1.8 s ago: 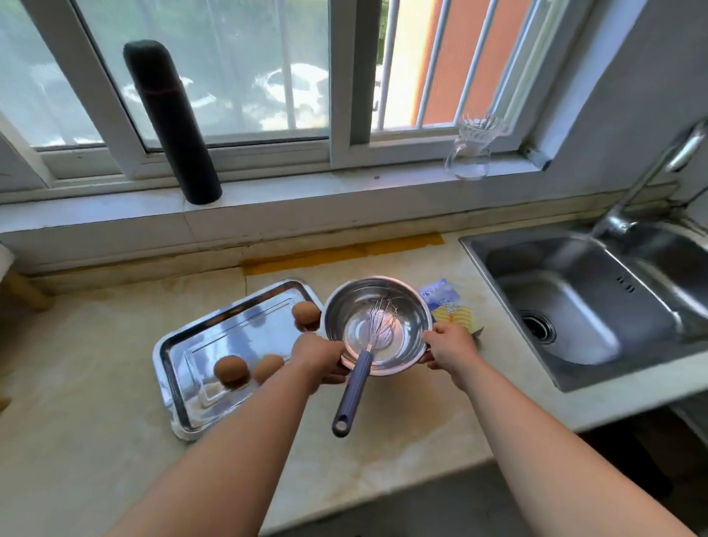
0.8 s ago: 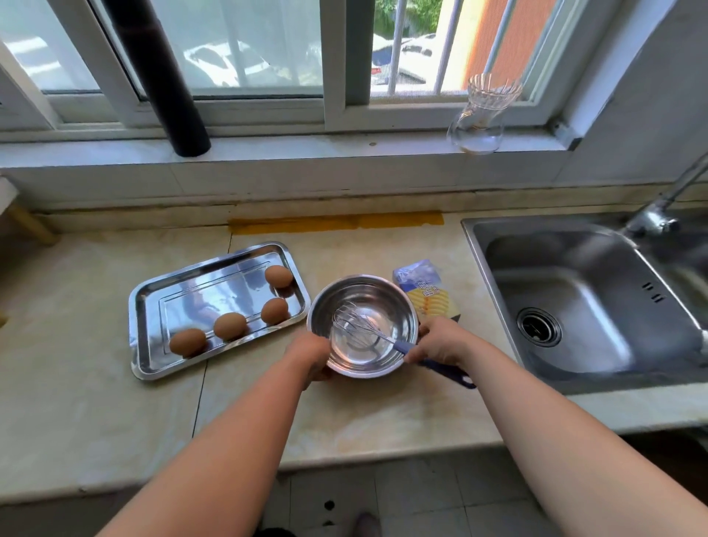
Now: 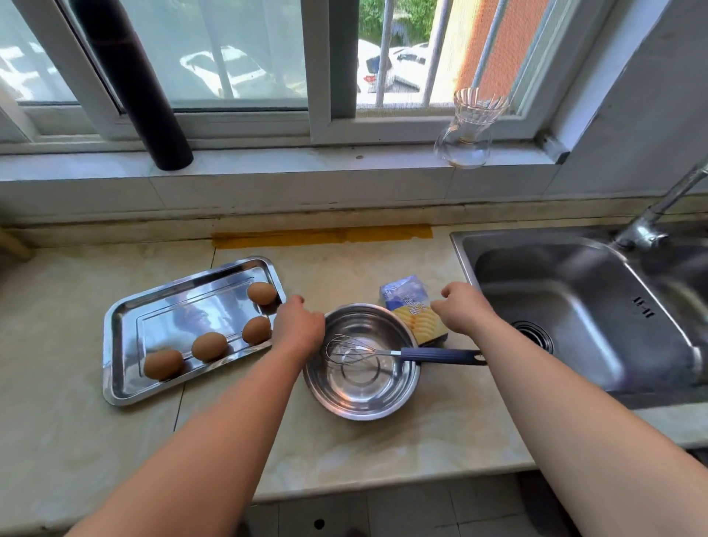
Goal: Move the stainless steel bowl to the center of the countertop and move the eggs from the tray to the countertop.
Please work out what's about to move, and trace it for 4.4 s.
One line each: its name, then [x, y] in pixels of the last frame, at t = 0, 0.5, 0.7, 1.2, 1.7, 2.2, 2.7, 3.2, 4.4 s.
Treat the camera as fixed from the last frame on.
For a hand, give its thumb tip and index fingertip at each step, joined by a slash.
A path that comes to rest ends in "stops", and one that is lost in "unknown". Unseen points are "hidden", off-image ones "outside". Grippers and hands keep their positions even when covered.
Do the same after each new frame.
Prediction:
blue and yellow box: [413, 310] [412, 309] [407, 295] [394, 273] [396, 267] stops
brown egg: [163, 363] [163, 363] [163, 363] [163, 363] [163, 363] [167, 358] [171, 353] [175, 349] [338, 295]
brown egg: [209, 347] [209, 347] [209, 347] [209, 347] [209, 347] [209, 347] [209, 347] [203, 342] [354, 291]
left hand: [314, 313]/[301, 302] [375, 292]/[378, 285] [373, 278]/[376, 272] [375, 272]/[375, 269] [277, 285]/[282, 276] [168, 360]/[171, 337] [176, 359]/[187, 340] [178, 357]/[180, 337] [343, 295]/[337, 288]
right hand: [436, 302]/[444, 292] [433, 314]/[437, 323] [430, 301]/[428, 311] [416, 289]/[415, 294] [336, 285]/[331, 288] [247, 326]/[246, 321] [238, 332]/[242, 314] [195, 350]/[199, 325] [356, 292]/[347, 286]

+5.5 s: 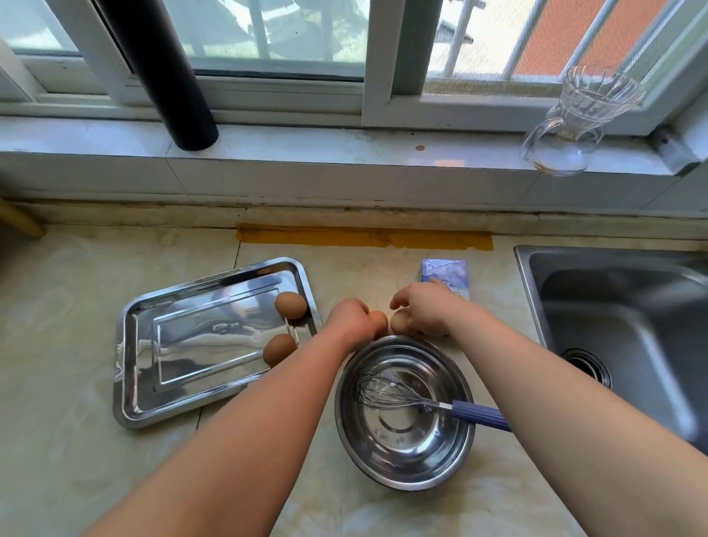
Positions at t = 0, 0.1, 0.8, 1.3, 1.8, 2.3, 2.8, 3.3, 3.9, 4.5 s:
brown egg: [279, 350] [279, 350] [279, 350] [279, 350] [283, 347] [284, 336] [368, 288] [378, 291] [379, 292] [369, 290]
brown egg: [291, 304] [291, 304] [291, 304] [291, 304] [290, 305] [290, 291] [393, 280] [399, 288] [399, 288] [394, 295]
left hand: [384, 320]/[376, 331] [384, 319]/[375, 325] [375, 315]/[368, 329] [366, 314]/[351, 311] [287, 342]/[273, 335] [291, 333]/[283, 343] [375, 290]/[367, 283] [386, 293]/[376, 289] [388, 294]/[374, 287] [373, 282]/[362, 279]
right hand: [402, 322]/[389, 306] [405, 322]/[390, 303] [404, 321]/[387, 296] [401, 311]/[374, 289] [297, 302]/[284, 279] [289, 297]/[282, 274] [396, 281]/[386, 267] [399, 282]/[394, 275] [399, 280]/[393, 269] [397, 282]/[389, 261]

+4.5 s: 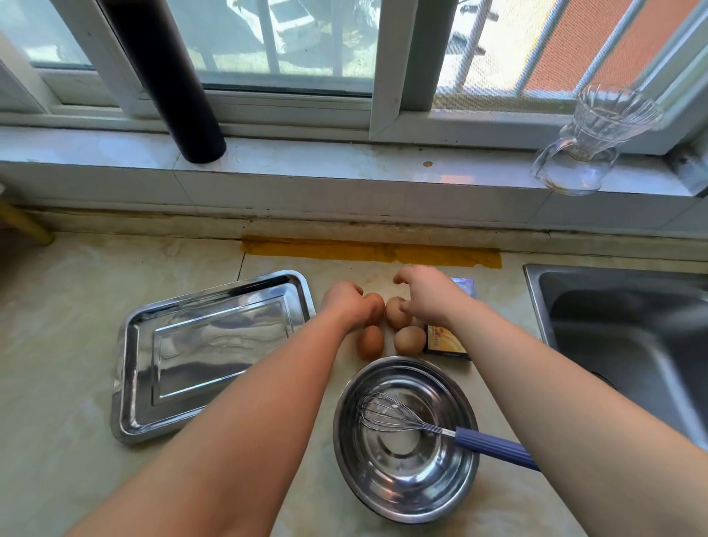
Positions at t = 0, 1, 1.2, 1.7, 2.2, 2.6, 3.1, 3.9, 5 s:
brown egg: [373, 307] [365, 306] [364, 307] [357, 306] [380, 306] [387, 314] [390, 324] [388, 329] [383, 327]
brown egg: [398, 312] [390, 313] [389, 313] [381, 312] [403, 315] [411, 317] [408, 314] [403, 315] [398, 313]
left hand: [376, 300]/[366, 295] [365, 301]/[354, 298] [364, 300]/[352, 297] [361, 300]/[355, 303] [381, 305]/[371, 293] [387, 306]/[377, 304] [390, 313]/[380, 326] [380, 314]/[374, 327] [364, 310]/[349, 318]
right hand: [401, 300]/[394, 277] [404, 302]/[390, 289] [402, 303]/[388, 290] [408, 307]/[387, 292] [409, 304]/[393, 296] [416, 302]/[402, 300] [412, 305]/[405, 311] [415, 310]/[391, 301] [399, 302]/[376, 284]

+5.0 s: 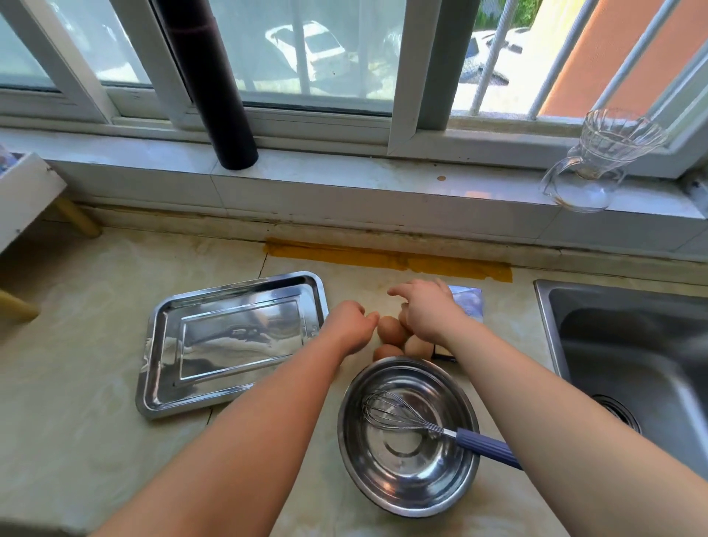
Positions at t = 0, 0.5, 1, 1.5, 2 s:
rectangular steel tray: [234, 341] [234, 341] [226, 341] [154, 347] [113, 351]
left hand: [374, 310]/[360, 319] [222, 325]/[219, 326] [162, 357]/[152, 351] [86, 360]/[81, 351] [52, 357]/[48, 342]
right hand: [408, 304]/[387, 287] [330, 325]/[333, 313] [296, 335]/[316, 335] [244, 358]/[264, 344] [189, 363]/[223, 360]

